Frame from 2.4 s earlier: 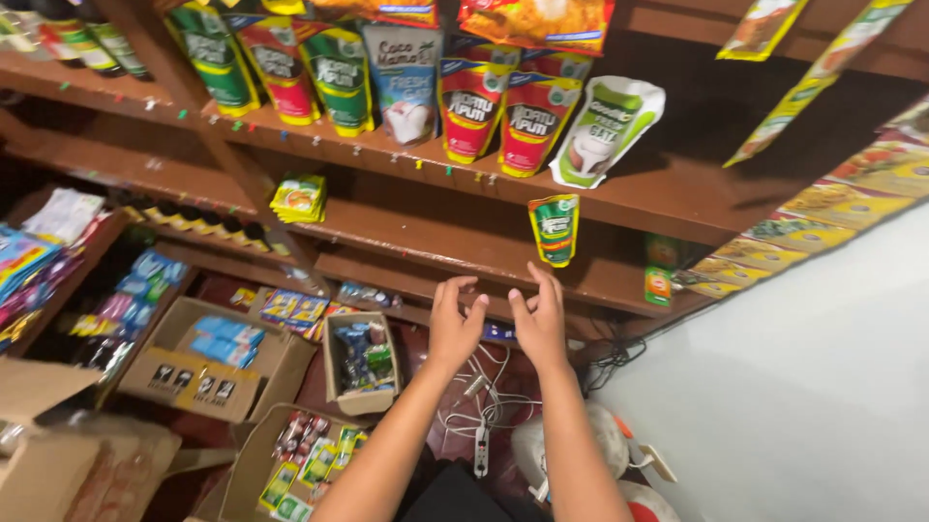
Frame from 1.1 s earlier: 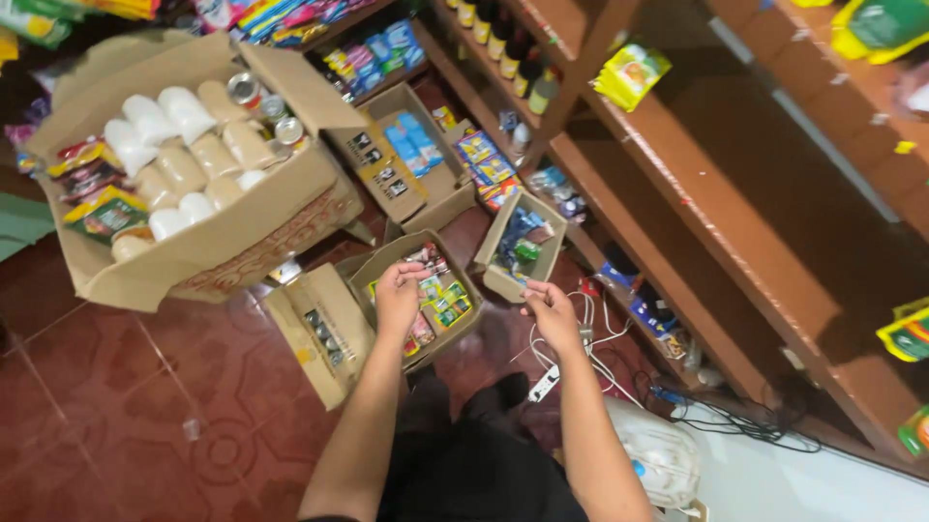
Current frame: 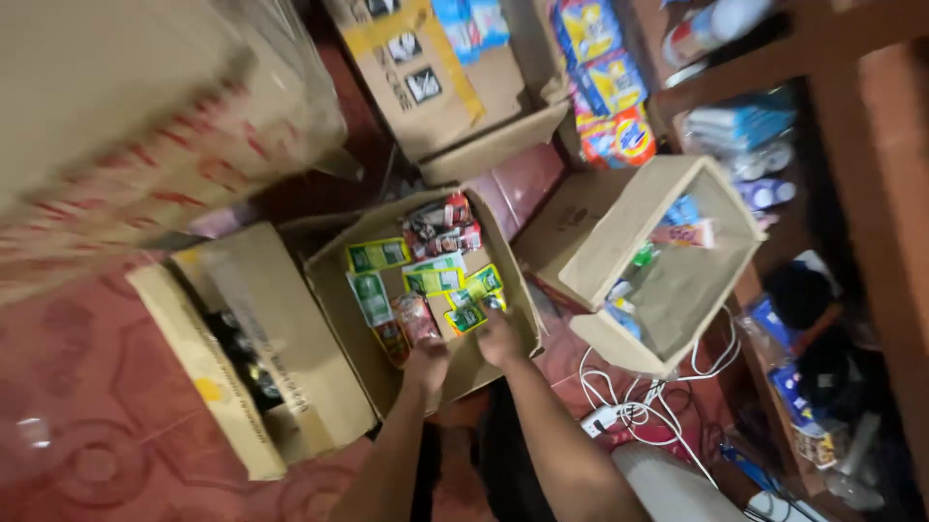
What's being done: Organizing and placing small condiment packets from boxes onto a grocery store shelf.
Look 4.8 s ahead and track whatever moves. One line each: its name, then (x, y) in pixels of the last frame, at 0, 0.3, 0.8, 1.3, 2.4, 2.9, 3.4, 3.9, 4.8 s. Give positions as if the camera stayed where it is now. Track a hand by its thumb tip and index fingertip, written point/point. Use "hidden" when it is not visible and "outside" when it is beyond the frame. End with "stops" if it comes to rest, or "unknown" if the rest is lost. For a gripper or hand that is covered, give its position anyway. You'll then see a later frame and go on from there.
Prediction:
green and yellow Datu Puti vinegar sachets: (475, 299) (475, 299) (478, 326) (459, 290) (451, 267) (456, 266) (532, 318) hidden hidden
left hand: (447, 352)/(445, 348) (462, 344)/(456, 327) (464, 314)/(462, 314) (446, 291)/(454, 281) (446, 228)/(438, 221) (452, 224)/(452, 225) (522, 215)/(525, 203) unknown
right hand: (482, 329)/(483, 304) (488, 301)/(500, 295) (496, 288)/(515, 284) (471, 248)/(470, 224) (459, 228)/(454, 232) (464, 227)/(458, 234) (565, 218)/(547, 236) unknown

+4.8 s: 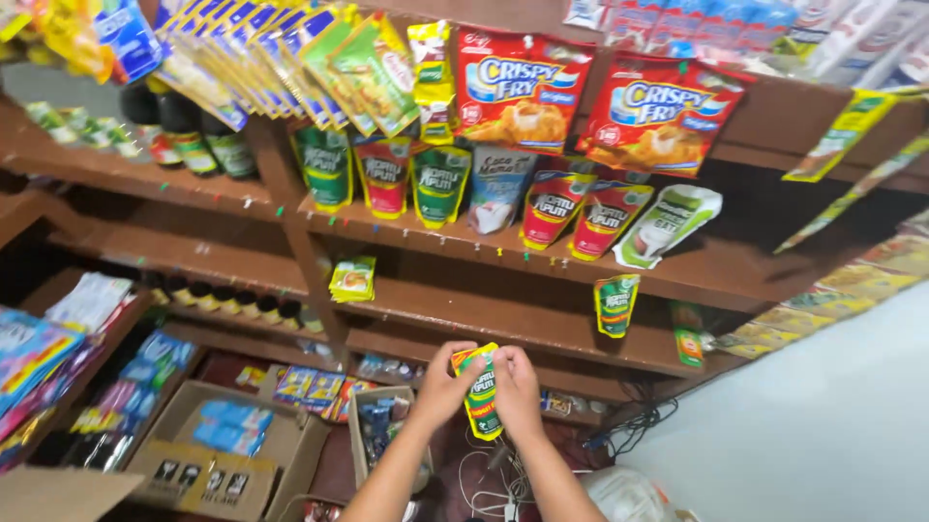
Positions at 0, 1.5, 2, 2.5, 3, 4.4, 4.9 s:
green and yellow Datu Puti vinegar sachets: (482, 391) (554, 336) (563, 329) (565, 328) (552, 319) (562, 329) (574, 319)
left hand: (479, 361)/(472, 350) (547, 318)/(554, 311) (562, 295)/(564, 295) (563, 290)/(557, 294) (547, 283)/(543, 287) (564, 302)/(567, 295) (578, 293)/(586, 284)
right hand: (499, 353)/(491, 357) (584, 306)/(573, 308) (572, 301)/(567, 305) (577, 296)/(567, 299) (564, 283)/(553, 284) (579, 298)/(568, 313) (591, 291)/(576, 297)

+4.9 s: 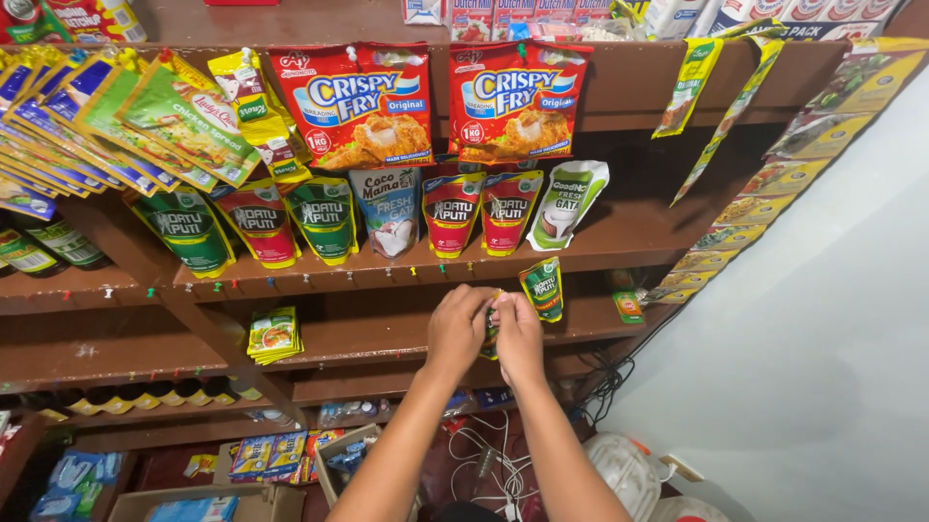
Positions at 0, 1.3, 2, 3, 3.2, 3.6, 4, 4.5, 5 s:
green and yellow Datu Puti vinegar sachets: (492, 331) hidden hidden (474, 286) (479, 289) (482, 291) (486, 291) (484, 291) (484, 299)
left hand: (488, 304)/(493, 292) (483, 274)/(488, 266) (484, 272)/(489, 264) (482, 278)/(478, 282) (482, 290)/(453, 286) (495, 303)/(464, 288) (495, 302)/(482, 297) (495, 301)/(483, 294) (487, 330)/(448, 305)
right hand: (503, 295)/(491, 305) (495, 267)/(495, 275) (496, 266)/(495, 274) (493, 263)/(496, 272) (486, 273)/(495, 279) (494, 276)/(502, 267) (499, 268)/(509, 258) (497, 268)/(505, 264) (507, 290)/(511, 279)

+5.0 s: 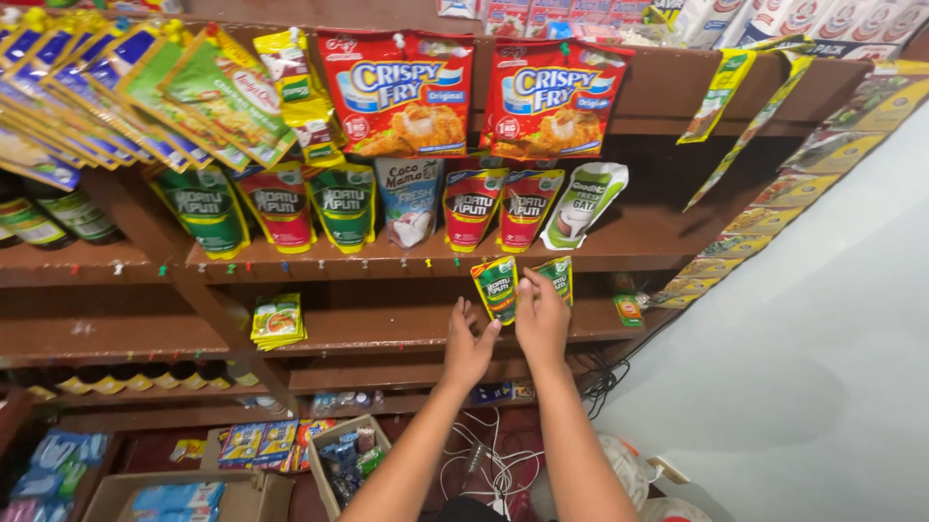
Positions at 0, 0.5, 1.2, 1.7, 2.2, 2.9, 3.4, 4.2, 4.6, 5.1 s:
left hand: (497, 322)/(458, 296) (439, 388)/(432, 370) (380, 405)/(401, 417) (386, 407)/(401, 416) (376, 426)/(393, 440) outside outside outside outside outside
right hand: (522, 282)/(527, 272) (451, 359)/(448, 359) (408, 406)/(403, 410) (409, 403)/(401, 412) (422, 408)/(416, 415) (375, 494)/(370, 507) outside outside outside outside

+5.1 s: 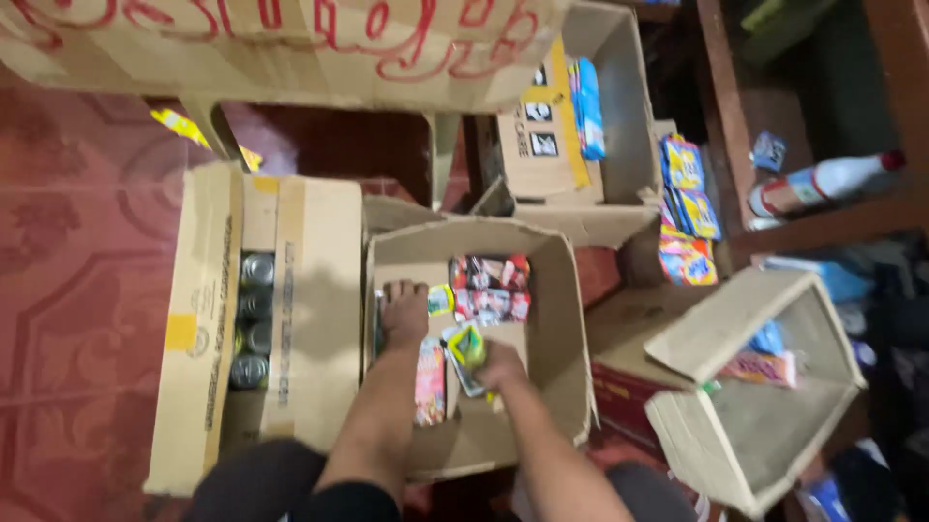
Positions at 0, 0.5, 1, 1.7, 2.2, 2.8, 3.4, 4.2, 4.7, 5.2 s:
green and yellow Datu Puti vinegar sachets: (466, 347) (473, 322) (456, 346) (467, 320) (491, 329) (496, 360) (508, 332) (495, 363) (477, 366) (479, 400)
white and green sachet: (466, 373) (453, 454) stops
left hand: (422, 304)/(423, 284) (420, 362)/(422, 347) (469, 341)/(468, 352) (403, 420)/(399, 405) (391, 416)/(389, 403) (475, 365)/(473, 369) (510, 306)/(523, 291) (513, 315)/(518, 298) (488, 318)/(492, 302) (492, 316)/(501, 304)
right hand: (475, 374)/(481, 350) (469, 362)/(473, 322) (477, 348)/(454, 310) (454, 353)/(460, 309) (531, 302)/(475, 301) (497, 384)/(491, 347) (507, 315)/(526, 278) (528, 317)/(521, 315) (491, 325)/(490, 324) (503, 339)/(510, 330)

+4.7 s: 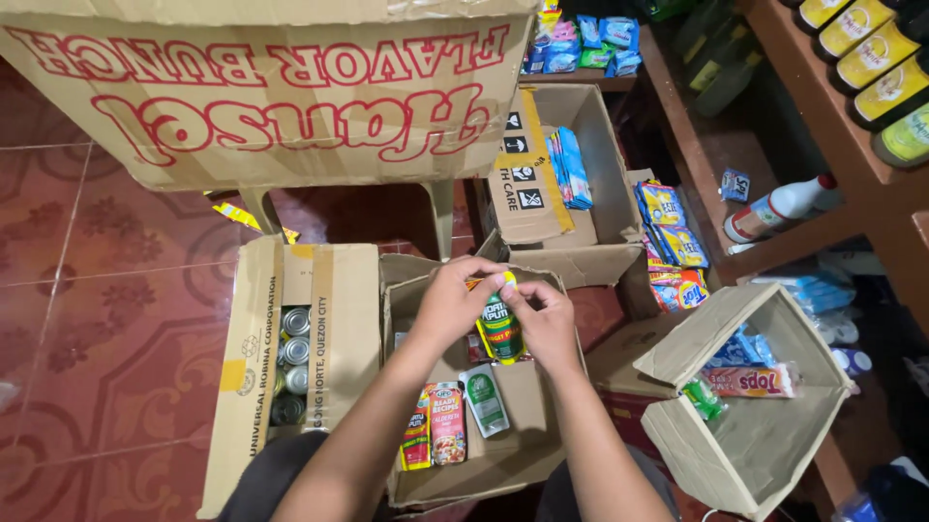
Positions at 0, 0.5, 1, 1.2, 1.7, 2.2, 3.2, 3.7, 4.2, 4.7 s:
green and yellow Datu Puti vinegar sachets: (498, 318) (498, 321) (694, 330) hidden hidden hidden hidden hidden hidden hidden
left hand: (500, 278)/(503, 271) (498, 262)/(504, 257) (738, 173)/(729, 173) unknown
right hand: (505, 292)/(506, 294) (508, 279)/(514, 279) (754, 230)/(725, 243) unknown

